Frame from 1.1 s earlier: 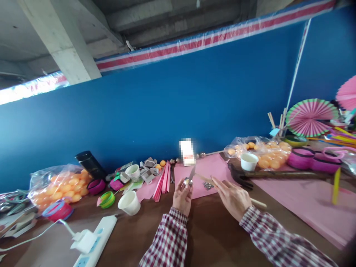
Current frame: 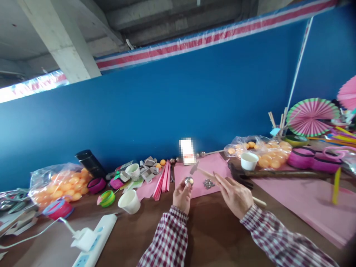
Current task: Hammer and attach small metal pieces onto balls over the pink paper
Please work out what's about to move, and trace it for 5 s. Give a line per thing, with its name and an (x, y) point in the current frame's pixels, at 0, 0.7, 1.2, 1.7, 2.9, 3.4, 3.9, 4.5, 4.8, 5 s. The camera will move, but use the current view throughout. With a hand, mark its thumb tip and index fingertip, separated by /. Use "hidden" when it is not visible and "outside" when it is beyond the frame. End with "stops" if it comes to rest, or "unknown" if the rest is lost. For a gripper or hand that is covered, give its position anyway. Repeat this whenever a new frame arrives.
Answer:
small wooden-handled hammer: (215, 178) (215, 177) (215, 181) (215, 182) (214, 185) (232, 175) (248, 172) stops
right hand: (220, 185)/(215, 172) (220, 184)/(215, 171) (220, 184)/(214, 173) (219, 185)/(214, 173) (217, 188)/(211, 176) (233, 178)/(225, 166) (246, 172)/(238, 165) (248, 172)/(244, 168) stops

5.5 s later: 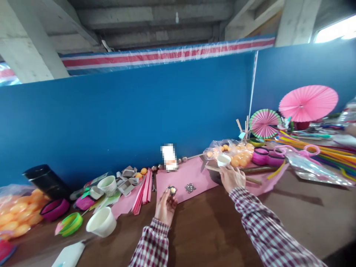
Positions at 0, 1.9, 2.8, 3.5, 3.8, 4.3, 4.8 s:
left hand: (169, 190)/(170, 186) (170, 191)/(171, 186) (169, 192)/(173, 189) (171, 190)/(172, 186) (172, 191)/(172, 185) (175, 191)/(175, 184) (178, 192)/(177, 186)

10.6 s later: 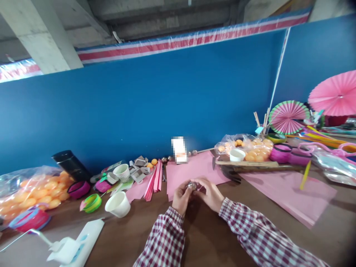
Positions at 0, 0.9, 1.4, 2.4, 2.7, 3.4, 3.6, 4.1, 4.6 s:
shiny metal-studded ball: (192, 186) (192, 185) (192, 186) (184, 190) (185, 190) (189, 190) (189, 188) (190, 186) (191, 184)
left hand: (191, 186)/(192, 180) (190, 185)/(190, 181) (190, 184)/(189, 183) (183, 181)/(189, 185) (184, 182)/(190, 187) (187, 183)/(192, 182) (187, 183)/(190, 181) (187, 182)/(189, 179) (192, 185)/(189, 178)
right hand: (196, 191)/(191, 179) (195, 190)/(192, 178) (195, 192)/(191, 182) (205, 184)/(205, 178) (206, 184)/(204, 181) (207, 180)/(206, 182) (208, 180)/(206, 182) (209, 179)/(207, 180) (208, 176)/(207, 178)

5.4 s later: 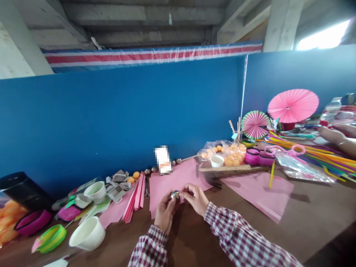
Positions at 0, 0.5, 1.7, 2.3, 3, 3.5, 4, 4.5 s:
right hand: (181, 192)/(180, 193) (180, 196)/(181, 197) (180, 198)/(181, 200) (181, 199)/(182, 193) (181, 199)/(180, 192) (181, 197)/(179, 191) (183, 198)/(174, 194) (180, 202)/(174, 192)

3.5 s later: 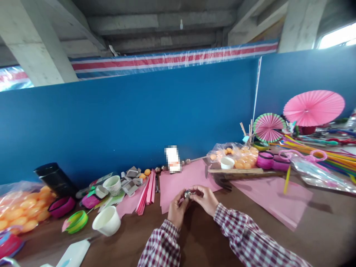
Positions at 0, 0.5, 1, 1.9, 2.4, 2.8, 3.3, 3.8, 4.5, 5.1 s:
left hand: (188, 198)/(186, 188) (185, 196)/(185, 189) (185, 195)/(185, 190) (182, 194)/(186, 189) (186, 195)/(187, 191) (184, 194)/(189, 195) (185, 195)/(189, 195) (186, 196)/(188, 195) (184, 195)/(185, 192) (180, 193)/(182, 190)
right hand: (191, 195)/(189, 190) (193, 196)/(185, 192) (190, 200)/(184, 190) (190, 199)/(185, 191) (191, 193)/(188, 192) (194, 196)/(188, 196) (193, 197)/(191, 197) (192, 194)/(192, 197) (191, 197)/(186, 193) (195, 191)/(191, 184)

